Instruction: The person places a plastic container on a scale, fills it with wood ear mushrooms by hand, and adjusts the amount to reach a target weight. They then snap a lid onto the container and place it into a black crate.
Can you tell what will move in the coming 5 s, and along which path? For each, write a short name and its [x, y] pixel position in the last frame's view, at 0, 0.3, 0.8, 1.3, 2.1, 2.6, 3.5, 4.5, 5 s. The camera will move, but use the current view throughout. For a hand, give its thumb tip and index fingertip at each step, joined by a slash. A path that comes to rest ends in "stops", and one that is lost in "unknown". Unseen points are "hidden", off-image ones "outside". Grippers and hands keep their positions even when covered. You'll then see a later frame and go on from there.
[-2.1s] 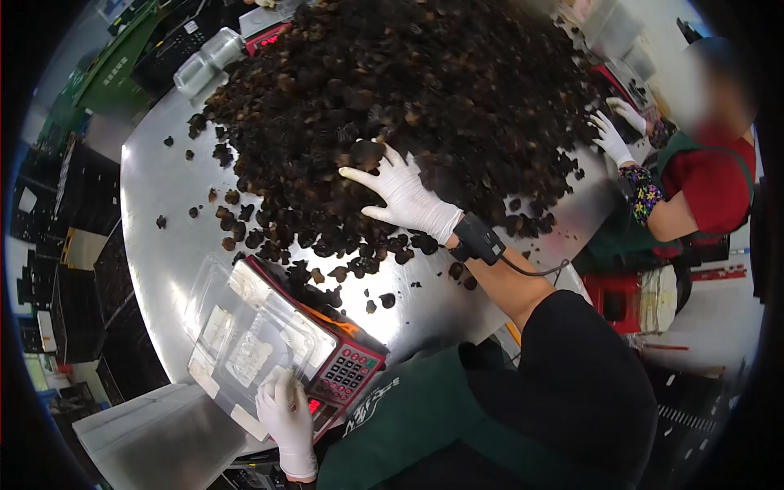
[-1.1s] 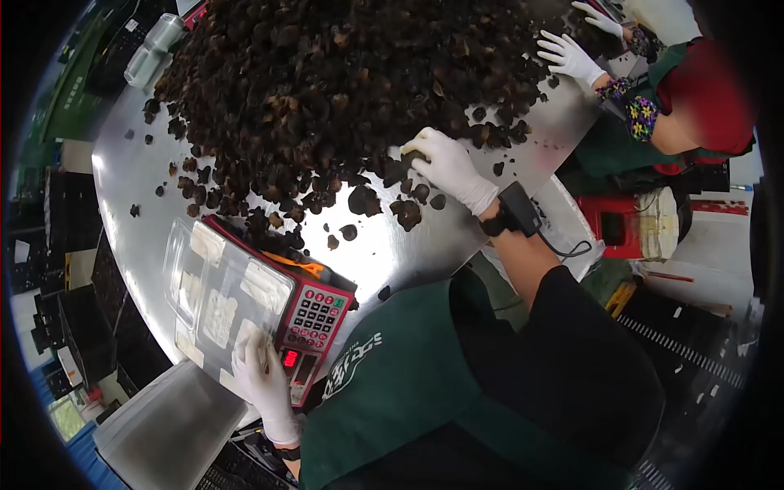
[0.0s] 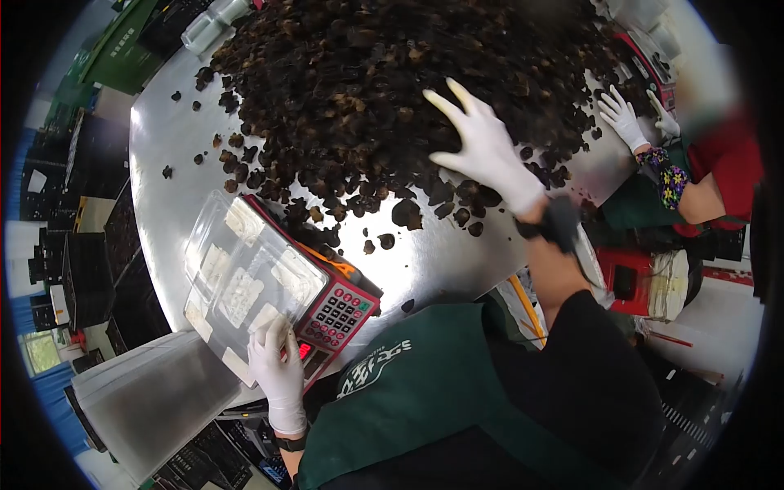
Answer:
handful of wood ear mushrooms: hidden hidden [427, 104] [333, 159] [269, 283] [269, 283] [269, 283] hidden hidden
handful of wood ear mushrooms: hidden hidden hidden hidden hidden hidden [404, 75] [255, 284] [254, 277]
left hand: [289, 333]/[283, 319] [286, 336]/[279, 320] [286, 332]/[272, 313] [267, 335]/[245, 317] [225, 318]/[217, 306] [258, 321]/[233, 297] [251, 328]/[228, 305] [259, 329]/[218, 309] [209, 344]/[192, 339]
right hand: [439, 154]/[431, 94] [355, 123]/[352, 93] [404, 75]/[385, 75] [284, 141]/[252, 163] [297, 199]/[282, 188] [394, 126]/[380, 73] [370, 52]/[374, 52] [263, 304]/[209, 295] [259, 217]/[236, 205]

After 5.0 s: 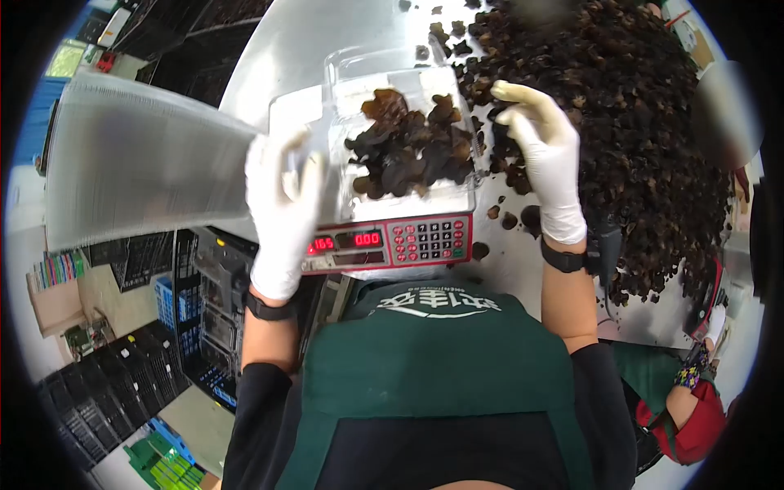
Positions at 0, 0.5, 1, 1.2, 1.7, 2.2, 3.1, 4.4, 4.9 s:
clear plastic clamshell container: [402, 137] [403, 133] [398, 136] [392, 142] [396, 136] [406, 147] [409, 152] [416, 151] [425, 153]
left hand: [314, 156]/[305, 134] [328, 81]/[303, 55] [348, 115]/[332, 76] [361, 145]/[337, 95] [323, 118]/[317, 84] [369, 218]/[380, 177] [340, 200]/[331, 150] [242, 196]/[236, 167] [370, 150]/[357, 129]
right hand: [513, 117]/[503, 86] [522, 164]/[516, 144] [502, 183]/[500, 164] [485, 250]/[490, 230] [465, 171]/[471, 141] [577, 210]/[583, 195] [437, 231]/[427, 193] [536, 185]/[517, 167] [465, 218]/[447, 211]

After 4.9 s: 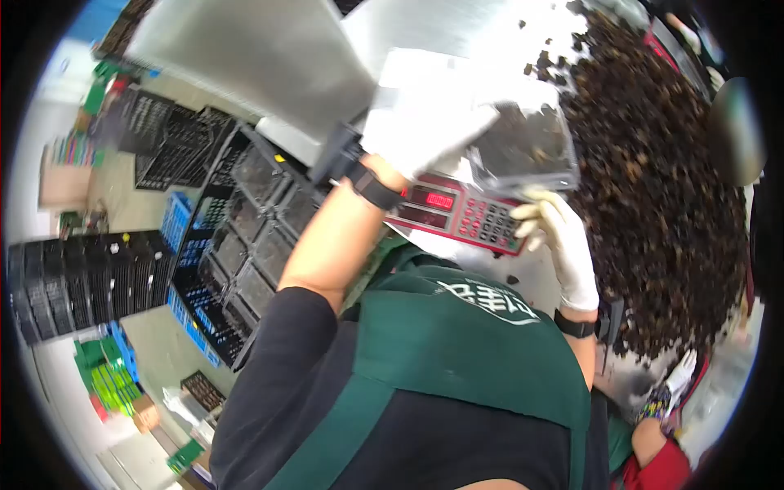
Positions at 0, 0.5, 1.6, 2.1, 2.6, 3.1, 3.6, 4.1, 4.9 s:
clear plastic clamshell container: [521, 145] [263, 216] hidden hidden hidden hidden hidden hidden hidden
clear plastic clamshell container: hidden hidden hidden [442, 37] [472, 113] [480, 117] stops
handful of wood ear mushrooms: hidden hidden hidden hidden hidden [637, 163] [494, 137] [477, 132] [494, 145]
left hand: [496, 116]/[486, 97] [229, 238]/[231, 232] [158, 2]/[157, 5] [456, 152]/[475, 144] [479, 181]/[500, 161] [483, 187]/[500, 159] [502, 114]/[497, 107] [469, 109]/[467, 109] [474, 132]/[486, 119]
right hand: [546, 205]/[529, 197] [489, 221]/[470, 211] [593, 255]/[593, 247] [632, 181]/[667, 158] [626, 168]/[649, 149] [641, 156]/[650, 149] [508, 133]/[510, 100] [490, 153]/[489, 97] [647, 180]/[657, 169]

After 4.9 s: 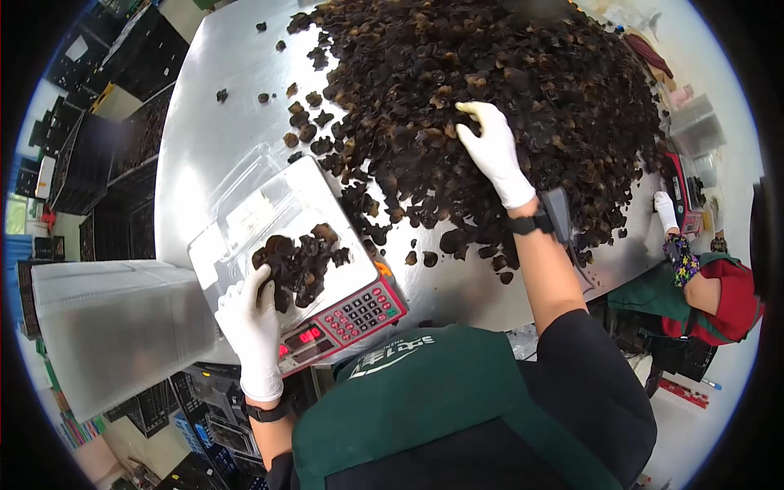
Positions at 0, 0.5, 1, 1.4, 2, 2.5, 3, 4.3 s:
clear plastic clamshell container: [279, 233] [279, 233] [279, 233] [279, 233] [279, 233] [290, 238] [282, 239] [298, 264]
handful of wood ear mushrooms: hidden [401, 82] [441, 88] [301, 210] [298, 254] [298, 254] [298, 254] hidden
left hand: [269, 286]/[265, 272] [270, 291]/[254, 266] [280, 290]/[271, 275] [248, 303]/[210, 276] [217, 308]/[184, 285] [206, 238]/[186, 232] [211, 240]/[178, 226] [251, 338]/[257, 301]
right hand: [461, 128]/[462, 106] [393, 91]/[388, 71] [443, 50]/[415, 60] [283, 247]/[273, 225] [325, 185]/[316, 181] [398, 210]/[389, 207] [319, 239]/[280, 237] [362, 223]/[348, 221]

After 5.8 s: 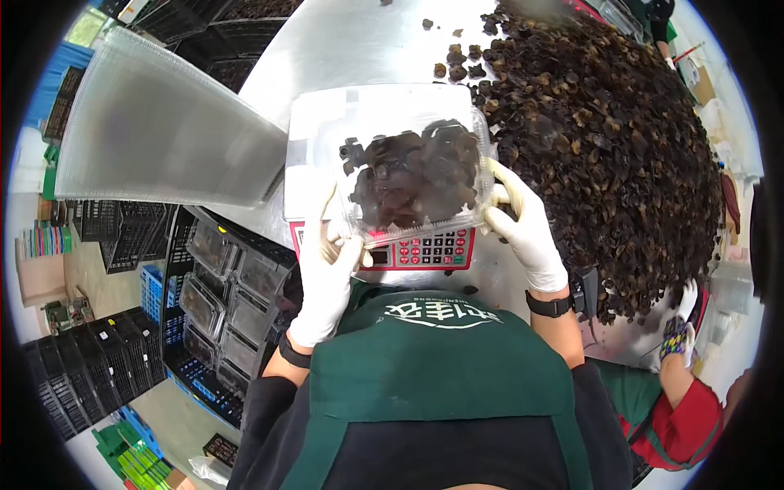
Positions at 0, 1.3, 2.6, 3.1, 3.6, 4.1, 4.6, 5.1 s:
clear plastic clamshell container: [410, 174] [194, 345] hidden hidden hidden hidden hidden hidden
clear plastic clamshell container: hidden hidden [331, 71] [395, 143] [410, 141] stops
handful of wood ear mushrooms: hidden hidden hidden hidden [572, 130] [375, 173] [417, 184] [417, 184]
left hand: [361, 236]/[328, 183] [216, 333]/[212, 328] [362, 205]/[378, 194] [399, 220]/[414, 202] [375, 210]/[380, 176] [391, 205]/[364, 134] [399, 206]/[408, 162] [410, 209]/[420, 167]
right hand: [487, 209]/[482, 162] [434, 224]/[422, 205] [571, 172]/[583, 154] [530, 144]/[540, 119] [581, 118]/[571, 110] [409, 178]/[393, 138] [594, 136]/[596, 124] [583, 130]/[582, 123]

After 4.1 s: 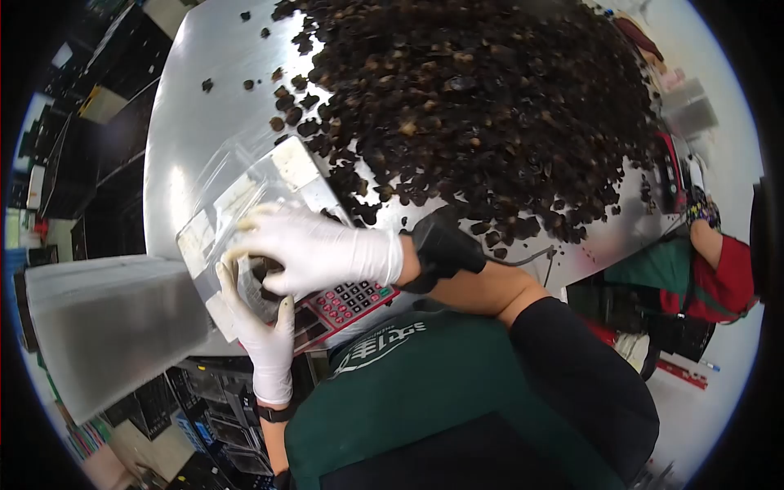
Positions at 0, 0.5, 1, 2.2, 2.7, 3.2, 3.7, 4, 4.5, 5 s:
handful of wood ear mushrooms: [263, 269] [304, 254] [304, 254] [304, 254] [304, 254] [304, 254] [304, 254] [304, 254] hidden hidden
handful of wood ear mushrooms: hidden hidden hidden hidden hidden [424, 126] [403, 119] [270, 222] [256, 255] [252, 266]
left hand: [284, 296]/[218, 265] [291, 293]/[271, 254] [301, 290]/[284, 252] [309, 291]/[292, 252] [307, 290]/[290, 252] [305, 289]/[289, 249] [259, 292]/[232, 259] [253, 291]/[215, 261] [240, 264]/[230, 243] [240, 265]/[220, 218]
right hand: [272, 277]/[238, 253] [446, 85]/[442, 72] [430, 89]/[427, 81] [498, 161]/[506, 132] [476, 141]/[481, 134] [420, 130]/[423, 119] [399, 113]/[389, 111] [286, 236]/[273, 224] [272, 260]/[253, 242] [250, 264]/[228, 246]

